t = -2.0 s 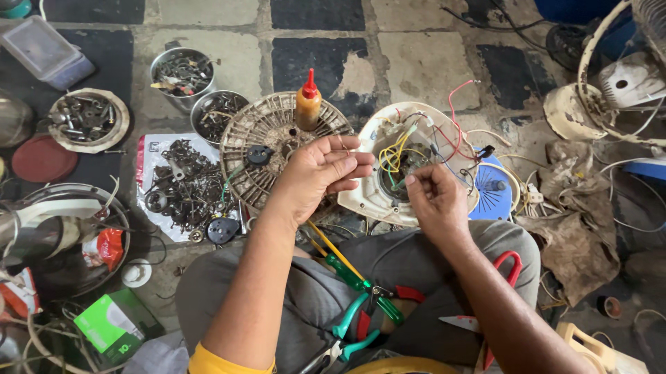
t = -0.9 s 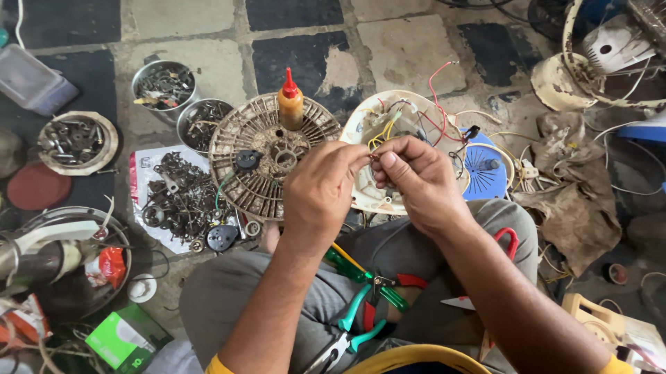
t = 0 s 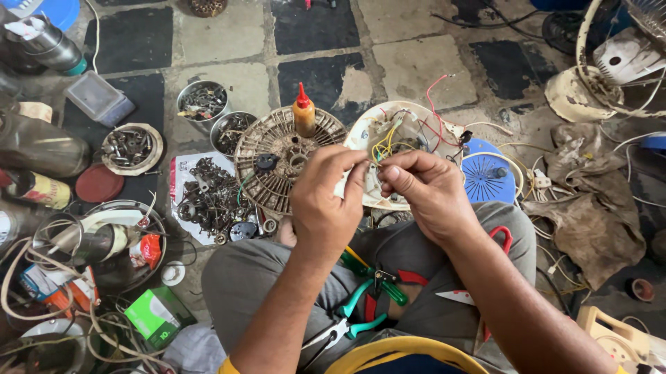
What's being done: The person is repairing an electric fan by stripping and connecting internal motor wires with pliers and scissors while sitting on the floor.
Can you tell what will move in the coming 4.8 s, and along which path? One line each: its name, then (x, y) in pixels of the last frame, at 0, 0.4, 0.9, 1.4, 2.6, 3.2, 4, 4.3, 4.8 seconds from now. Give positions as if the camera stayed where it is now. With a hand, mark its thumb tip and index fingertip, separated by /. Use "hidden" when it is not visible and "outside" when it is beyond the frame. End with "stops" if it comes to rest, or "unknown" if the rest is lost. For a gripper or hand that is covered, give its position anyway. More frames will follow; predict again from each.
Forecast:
red-handled wire stripper: (382, 282) (382, 282) (382, 282) (382, 282) (382, 282) (382, 282) (382, 282) (370, 278) (365, 286)
short thin wire piece: (376, 165) (378, 168) (380, 170) (375, 172) (378, 181) (349, 189) (339, 189) (333, 193) (331, 199)
left hand: (366, 164)/(362, 153) (370, 173)/(370, 173) (365, 177)/(377, 176) (365, 180)/(368, 173) (372, 196)/(374, 181) (343, 203)/(342, 191) (330, 202)/(330, 192) (330, 208)/(326, 194) (328, 213)/(325, 206)
right hand: (393, 171)/(387, 167) (392, 168)/(385, 165) (397, 166)/(386, 165) (396, 166)/(385, 167) (394, 169)/(383, 172) (406, 302)/(391, 258) (384, 281)/(393, 255) (367, 278)/(379, 262) (370, 280)/(370, 254)

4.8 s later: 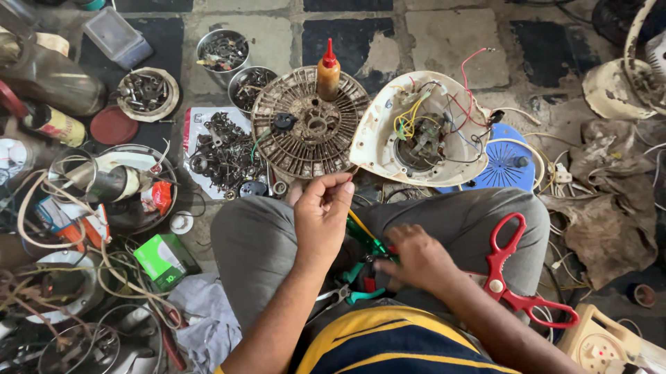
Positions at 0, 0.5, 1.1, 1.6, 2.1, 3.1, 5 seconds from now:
red-handled wire stripper: (379, 262) (390, 217) (354, 225) (348, 202) (315, 213) (307, 193) hidden
short thin wire piece: (355, 171) (361, 198) (345, 194) (332, 191) (327, 184) (314, 165) hidden
left hand: (350, 185)/(348, 178) (347, 187)/(348, 183) (338, 172)/(339, 171) (300, 173)/(302, 170) (307, 166)/(307, 164) (309, 173)/(307, 169) outside
right hand: (384, 259)/(387, 233) (399, 234)/(401, 222) (366, 231)/(363, 201) (363, 196)/(352, 174) (336, 219)/(324, 165) (347, 211)/(338, 153) unknown

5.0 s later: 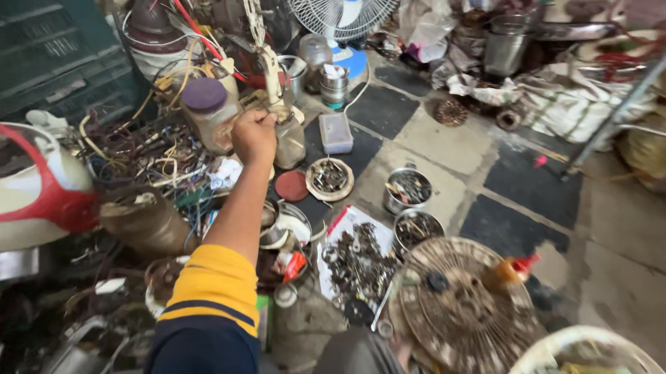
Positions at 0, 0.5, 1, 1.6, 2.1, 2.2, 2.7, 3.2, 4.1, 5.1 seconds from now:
red-handled wire stripper: hidden hidden hidden (563, 337) (542, 365) (527, 357) outside outside stops
short thin wire piece: hidden hidden hidden hidden (537, 332) (547, 339) (562, 368) outside (570, 351) (570, 373)
left hand: (276, 116)/(269, 118) (246, 83)/(242, 87) (385, 144)/(392, 103) (545, 373)/(620, 368) (527, 341)/(529, 331) (529, 348)/(536, 335) outside/(559, 357) outside (565, 346)/(560, 340) outside/(559, 367)

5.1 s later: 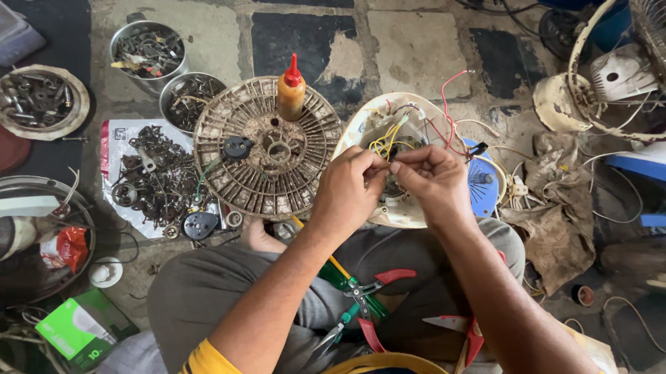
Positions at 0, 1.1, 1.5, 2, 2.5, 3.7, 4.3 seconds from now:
short thin wire piece: (390, 164) (397, 179) (395, 178) (395, 178) (396, 177) (391, 172) (396, 151)
left hand: (383, 174)/(381, 167) (390, 187)/(389, 174) (388, 185)/(386, 173) (389, 183)/(387, 173) (389, 183)/(386, 172) (387, 180)/(385, 171) (390, 152)/(385, 149)
right hand: (396, 166)/(399, 160) (403, 176)/(401, 181) (404, 186)/(409, 174) (406, 184)/(408, 172) (406, 180)/(406, 174) (400, 180)/(399, 172) (403, 158)/(398, 158)

